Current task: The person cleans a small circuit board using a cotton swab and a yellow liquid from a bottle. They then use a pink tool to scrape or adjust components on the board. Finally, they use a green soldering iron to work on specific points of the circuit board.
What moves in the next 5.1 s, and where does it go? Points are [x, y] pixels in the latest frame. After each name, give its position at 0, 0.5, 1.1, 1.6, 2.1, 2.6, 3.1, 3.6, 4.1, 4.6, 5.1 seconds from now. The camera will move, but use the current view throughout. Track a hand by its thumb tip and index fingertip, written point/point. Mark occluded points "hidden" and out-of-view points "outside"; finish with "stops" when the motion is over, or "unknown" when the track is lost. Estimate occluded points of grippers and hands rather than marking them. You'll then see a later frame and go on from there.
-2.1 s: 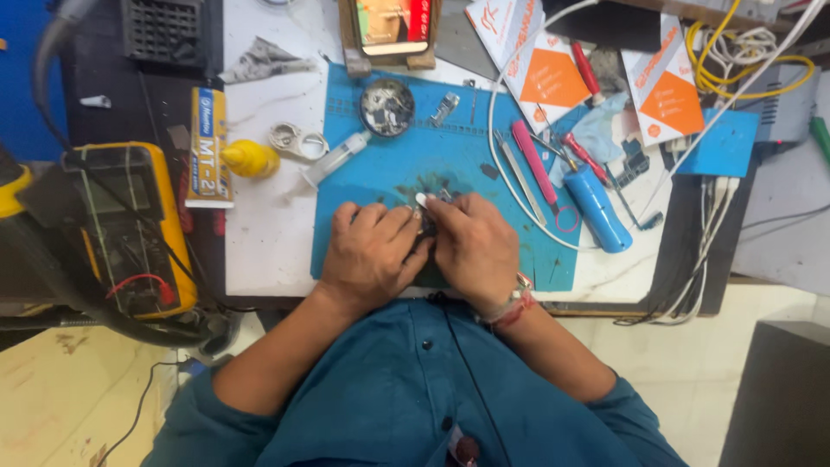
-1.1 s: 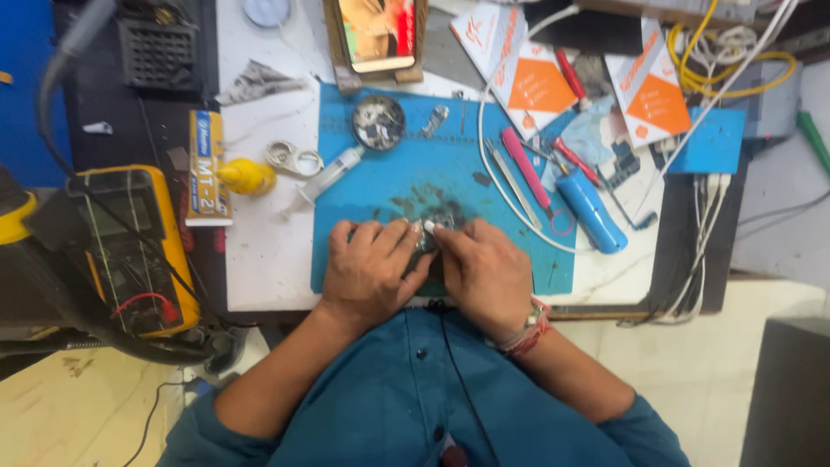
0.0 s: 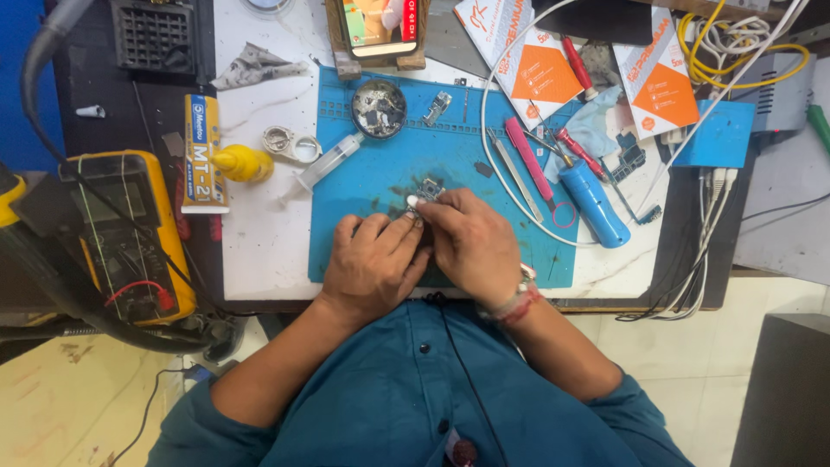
white and red toothbrush: [415, 202] [416, 198] [444, 202] [444, 206] [442, 205] [443, 204] [443, 203] [441, 204] [438, 203] [434, 201] [407, 195]
yellow squeeze bottle: [241, 163] [241, 163] [241, 163] [241, 163] [295, 174] [355, 172] [357, 172] [248, 171] [223, 165] [214, 168] [214, 168]
left hand: [425, 250]/[417, 222] [423, 250]/[418, 225] [427, 248]/[420, 219] [319, 228]/[264, 215] [312, 184]/[288, 150] [371, 188]/[380, 168] [379, 187]/[387, 169] [274, 175]/[239, 144] [252, 172]/[207, 145] [278, 210]/[171, 207] [420, 251]/[414, 215]
right hand: [432, 221]/[418, 204] [430, 210]/[420, 198] [454, 215]/[451, 204] [427, 222]/[447, 190] [439, 215]/[448, 194] [439, 214]/[448, 193] [437, 215]/[447, 192] [437, 213]/[446, 194] [439, 212]/[445, 194] [440, 212]/[440, 198] [423, 207]/[415, 196]

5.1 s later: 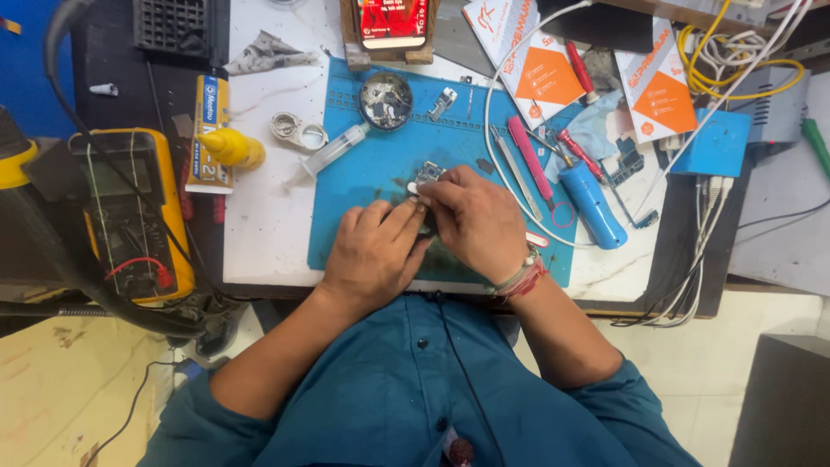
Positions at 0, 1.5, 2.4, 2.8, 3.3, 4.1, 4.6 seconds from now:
small circuit board: [427, 178] [426, 178] [425, 182] [431, 185] [428, 182] [429, 179] [419, 197]
white and red toothbrush: [415, 188] [412, 195] [416, 191] [426, 201] [426, 199] [418, 193] [416, 171]
right hand: [430, 200]/[422, 189] [424, 203]/[419, 195] [430, 203]/[423, 194] [437, 211]/[437, 205] [439, 209]/[435, 203] [429, 201]/[427, 194] [425, 184]/[422, 175]

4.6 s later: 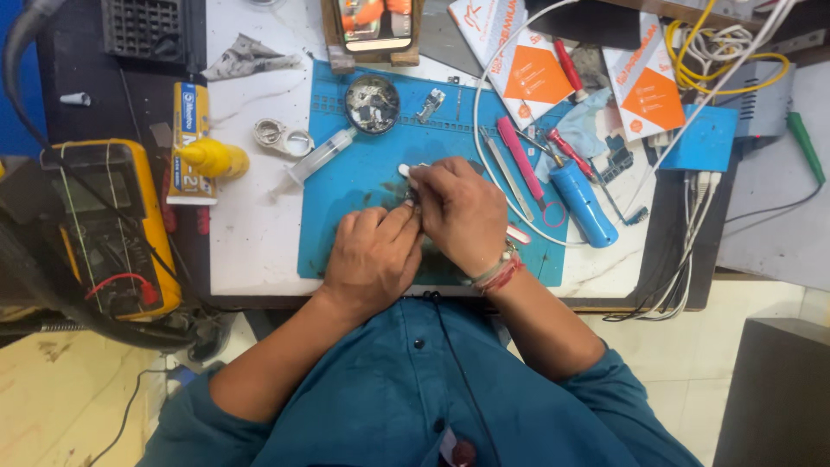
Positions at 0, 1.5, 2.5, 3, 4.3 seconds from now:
small circuit board: [412, 197] [423, 212] [431, 206] [431, 209] [425, 206]
white and red toothbrush: [409, 171] [432, 204] [549, 187] [601, 136] [601, 136]
pink utility knife: [520, 158] [520, 158] [520, 158] [520, 152] [469, 226]
left hand: [419, 243]/[419, 211] [424, 238]/[410, 200] [426, 239]/[410, 201] [423, 239]/[409, 194] [416, 238]/[415, 213]
right hand: [418, 184]/[415, 175] [448, 209]/[436, 203] [461, 183]/[451, 175] [519, 175]/[534, 165] [443, 222]/[447, 208]

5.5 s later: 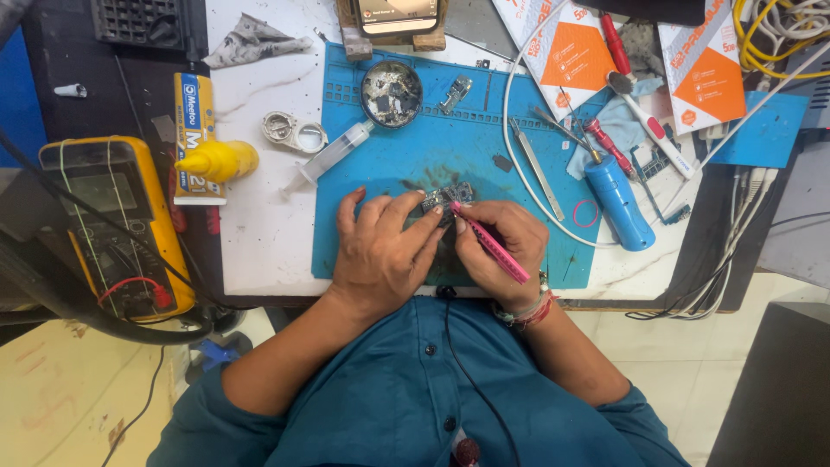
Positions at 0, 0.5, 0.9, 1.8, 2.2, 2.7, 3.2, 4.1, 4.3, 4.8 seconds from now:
pink utility knife: [493, 244] [502, 248] [516, 244] [516, 240] [511, 237] stops
right hand: [462, 221]/[465, 208] [469, 222]/[469, 211] [486, 205]/[496, 193] [464, 207]/[462, 195] [460, 208]/[459, 196] stops

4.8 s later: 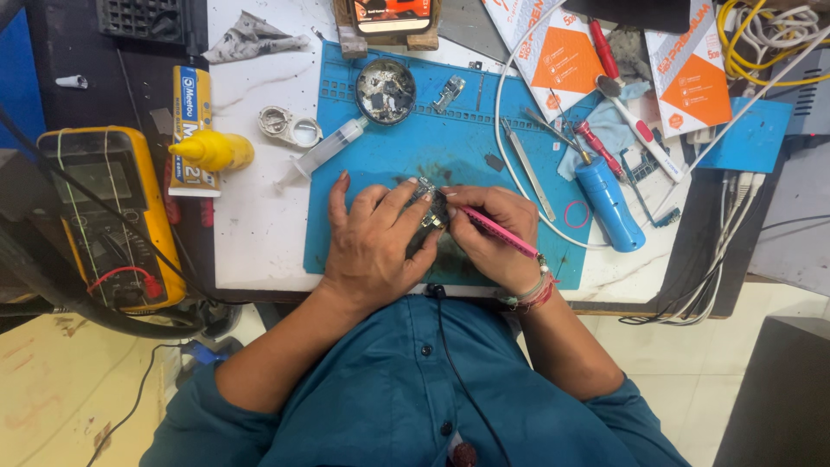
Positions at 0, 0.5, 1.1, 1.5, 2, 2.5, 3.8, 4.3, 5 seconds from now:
small circuit board: [431, 204] [431, 204] [432, 204] [432, 204] [434, 207] [427, 202] [425, 180] stops
right hand: [453, 207]/[450, 196] [455, 208]/[450, 196] [454, 207]/[450, 195] [453, 206]/[450, 194] [461, 196]/[463, 180] [472, 195]/[473, 183] [454, 204]/[452, 195] stops

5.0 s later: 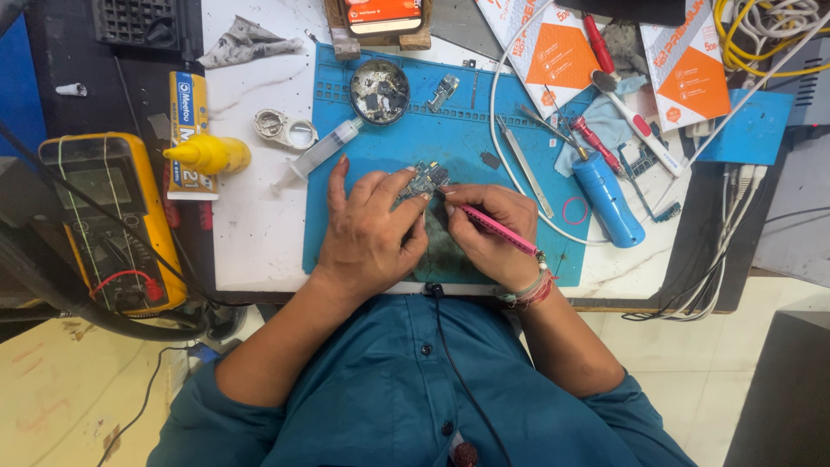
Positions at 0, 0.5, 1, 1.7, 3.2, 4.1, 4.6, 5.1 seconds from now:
pink utility knife: [497, 227] [498, 227] [497, 227] [499, 227] [548, 96] stops
green soldering iron: hidden hidden hidden hidden [543, 246] [508, 249] stops
right hand: [453, 205]/[452, 196] [452, 204]/[450, 194] [452, 203]/[450, 193] [454, 204]/[452, 194] [524, 224]/[529, 213] [476, 224]/[485, 221] stops

